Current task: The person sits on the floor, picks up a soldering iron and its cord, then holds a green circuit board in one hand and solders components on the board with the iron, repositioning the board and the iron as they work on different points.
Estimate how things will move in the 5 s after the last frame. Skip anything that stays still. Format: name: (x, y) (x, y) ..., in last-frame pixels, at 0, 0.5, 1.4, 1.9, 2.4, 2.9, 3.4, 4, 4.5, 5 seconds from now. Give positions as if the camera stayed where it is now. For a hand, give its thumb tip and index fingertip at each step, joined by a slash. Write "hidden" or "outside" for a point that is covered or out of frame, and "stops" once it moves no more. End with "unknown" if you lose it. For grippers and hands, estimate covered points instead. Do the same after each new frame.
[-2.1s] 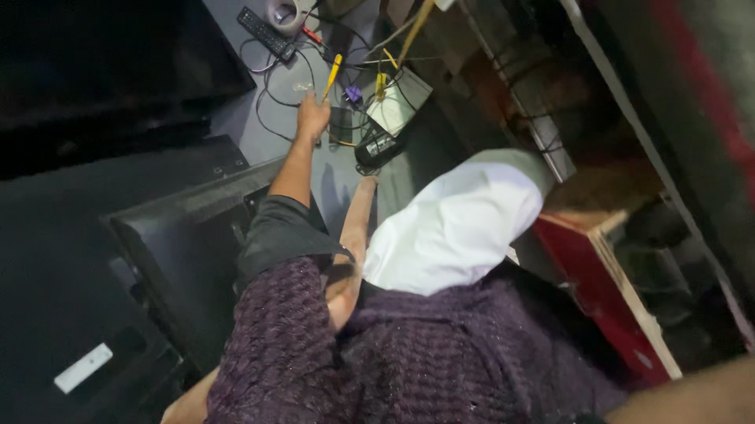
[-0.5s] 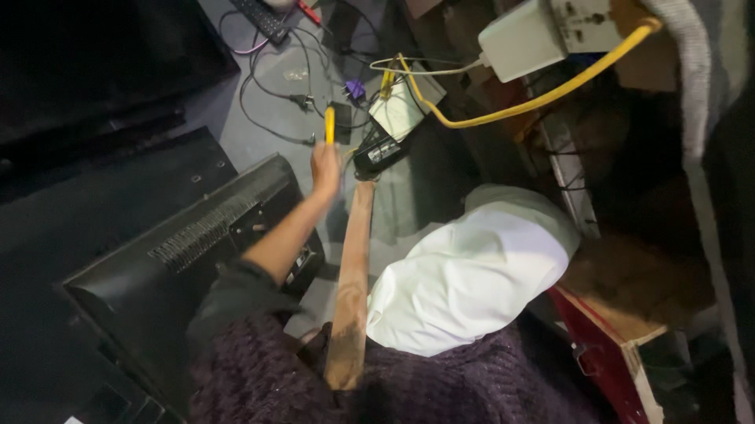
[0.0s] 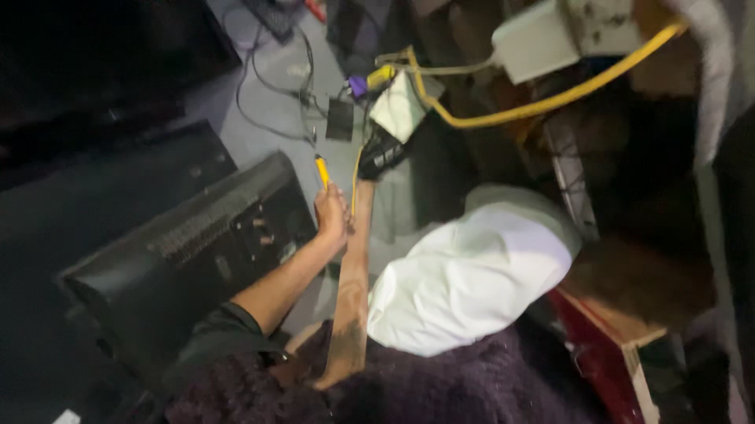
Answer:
yellow-handled soldering iron: (320, 160) (383, 153) (422, 208) (407, 201) (402, 183) (692, 267) (730, 278) outside (669, 235) (625, 304)
metal soldering iron stand with spring coil: (344, 22) (344, 22) (347, 18) (333, 23) (237, 7) hidden outside outside outside outside
small red and white solder wire spool: hidden (544, 285) (434, 229) (420, 224) (476, 245) (548, 271) (642, 306) (702, 305) (678, 327) (649, 353)
left hand: (330, 180)/(339, 191) (397, 196)/(407, 195) (361, 24)/(344, 8) (341, 22)/(335, 39) (245, 64)/(239, 35) outside outside outside (618, 270)/(637, 245) (616, 358)/(636, 328)

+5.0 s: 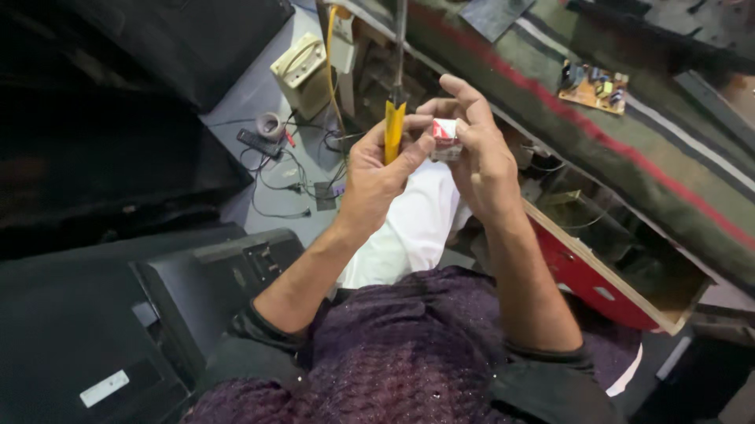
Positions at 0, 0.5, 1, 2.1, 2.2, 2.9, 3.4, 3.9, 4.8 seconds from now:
yellow-handled soldering iron: (396, 104) (405, 108) outside (398, 34) (397, 37) (397, 53) (394, 53) (394, 54) (402, 59)
small red and white solder wire spool: (445, 135) (435, 137) (501, 41) (544, 18) (543, 21) (536, 27) stops
left hand: (428, 145)/(429, 125) (428, 141)/(433, 132) (458, 16)/(455, 24) (396, 36)/(392, 42) (393, 38)/(388, 48) (384, 41)/(385, 67) (382, 41)/(383, 69) (382, 42)/(382, 72) (395, 53)/(387, 70)
right hand: (461, 120)/(444, 82) (442, 125)/(434, 100) (480, 31)/(482, 30) outside outside (513, 5)/(520, 10) stops

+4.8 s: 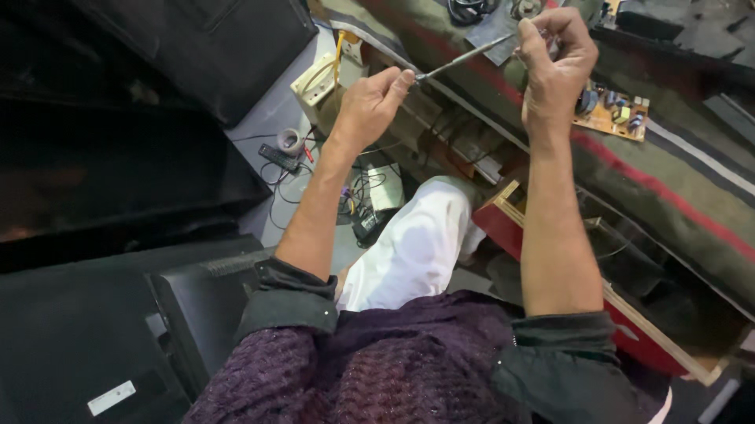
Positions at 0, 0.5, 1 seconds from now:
yellow-handled soldering iron: (413, 80) (390, 94) (389, 117)
small red and white solder wire spool: (551, 48) (520, 57) (477, 86)
left hand: (405, 75)/(398, 91) (399, 105)/(378, 117) (384, 119)/(379, 149)
right hand: (524, 23)/(532, 31) (534, 24)/(530, 23) (478, 50)/(469, 50)

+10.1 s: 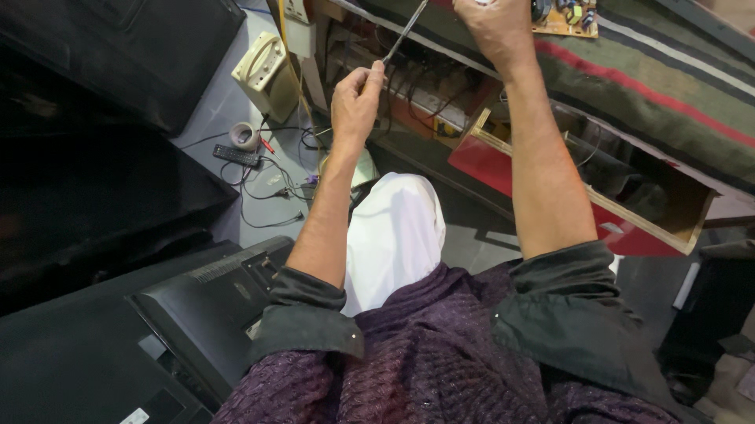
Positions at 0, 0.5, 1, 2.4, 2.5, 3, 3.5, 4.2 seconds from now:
yellow-handled soldering iron: (383, 64) (384, 64) (385, 64) (382, 64) (383, 62) (373, 55) (365, 62) (361, 58)
small red and white solder wire spool: (483, 2) (482, 3) (482, 3) (481, 2) (480, 2) (474, 4) (420, 79) (422, 80)
left hand: (379, 64)/(382, 83) (380, 63)/(383, 82) (381, 64)/(383, 81) (379, 62)/(380, 81) (379, 63)/(380, 82) (377, 58)/(385, 76) (383, 60)/(386, 78) (384, 66)/(389, 66)

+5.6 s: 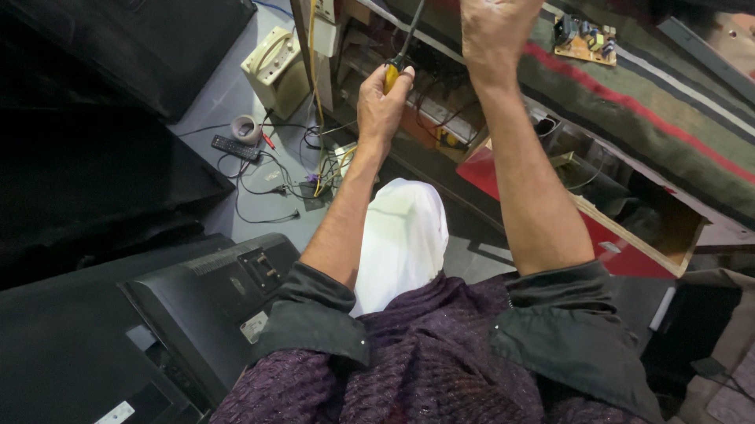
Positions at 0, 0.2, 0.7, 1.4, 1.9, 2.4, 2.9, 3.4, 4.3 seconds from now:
right hand: outside outside outside/(479, 1) outside/(476, 3) outside/(483, 2) outside/(474, 5) outside/(481, 1) outside outside

